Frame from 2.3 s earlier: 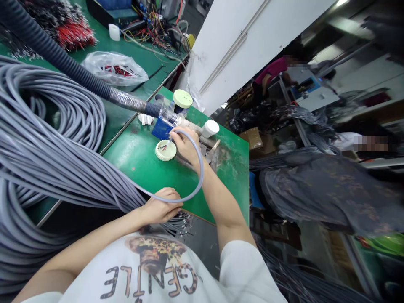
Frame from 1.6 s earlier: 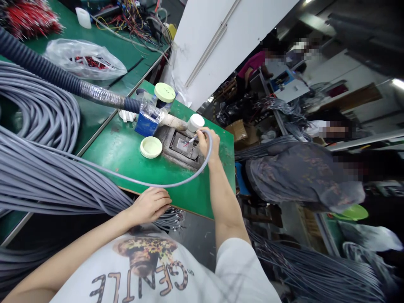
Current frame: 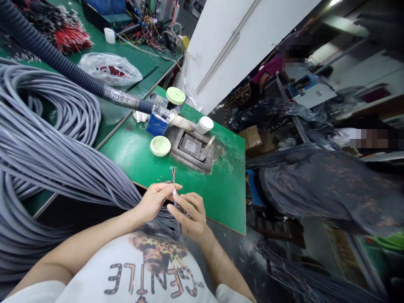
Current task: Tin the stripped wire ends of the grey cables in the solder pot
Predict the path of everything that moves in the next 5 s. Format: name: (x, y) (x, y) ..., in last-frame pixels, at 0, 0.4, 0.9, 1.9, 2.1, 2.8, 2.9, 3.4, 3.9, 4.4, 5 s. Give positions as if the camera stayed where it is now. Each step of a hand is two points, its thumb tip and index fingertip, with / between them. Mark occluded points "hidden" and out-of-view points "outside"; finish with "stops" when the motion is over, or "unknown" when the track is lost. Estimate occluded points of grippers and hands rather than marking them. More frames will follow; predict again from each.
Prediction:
left hand: (175, 185)/(178, 194) (176, 187)/(176, 199) (177, 187)/(176, 197) (174, 183)/(182, 188) (175, 184)/(180, 193) (178, 184)/(177, 189) stops
right hand: (179, 213)/(167, 209) (179, 210)/(171, 205) (169, 201)/(174, 215) (170, 202)/(167, 212) (172, 202)/(166, 211) (181, 199)/(175, 212) stops

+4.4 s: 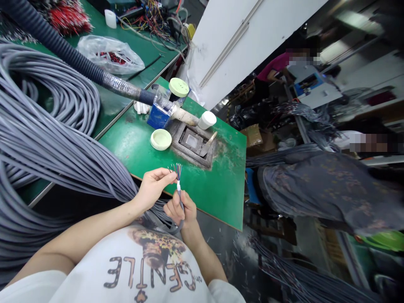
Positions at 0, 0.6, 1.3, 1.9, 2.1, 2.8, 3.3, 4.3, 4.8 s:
single grey cable with stripped ends: (180, 199) (180, 199) (181, 201) (182, 207) (183, 212) (185, 211) (186, 209) (184, 205) (183, 204)
left hand: (177, 174)/(175, 179) (182, 176)/(176, 181) (183, 176)/(175, 181) (185, 181)/(177, 186) (188, 185)/(180, 190) (190, 186)/(183, 190) (189, 183)/(183, 189) (185, 184)/(187, 183) (185, 180)/(183, 181)
right hand: (182, 191)/(176, 204) (181, 193)/(176, 207) (182, 196)/(177, 207) (184, 201)/(177, 214) (186, 205)/(179, 218) (186, 201)/(179, 216) (187, 200)/(180, 214) (185, 192)/(178, 211) (184, 196)/(178, 210)

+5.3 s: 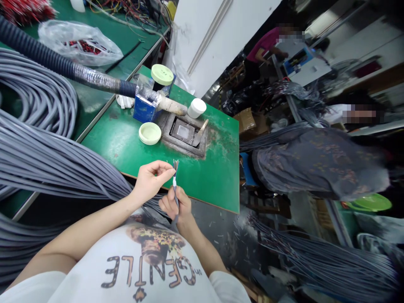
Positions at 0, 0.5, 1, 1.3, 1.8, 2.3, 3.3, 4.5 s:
single grey cable with stripped ends: (175, 196) (178, 200) (179, 196) (182, 173) (179, 164) (191, 160) (195, 163) (195, 164)
left hand: (174, 170)/(171, 173) (170, 172)/(164, 175) (166, 166)/(162, 168) (161, 168)/(160, 163) (160, 168)/(160, 167) stops
right hand: (178, 188)/(171, 199) (171, 175)/(168, 178) (170, 165)/(170, 173) (165, 136)/(170, 147) (155, 132)/(158, 138) (180, 127)/(185, 135) (190, 134)/(190, 139) (190, 134)/(196, 140)

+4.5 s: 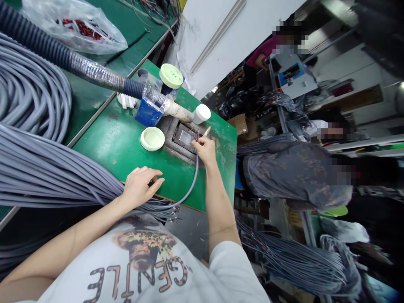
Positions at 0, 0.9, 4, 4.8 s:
coiled bundle of grey cables: (30, 156) (30, 156) outside outside
left hand: (162, 179)/(161, 176) (163, 179)/(161, 176) (1, 229)/outside (18, 213)/outside

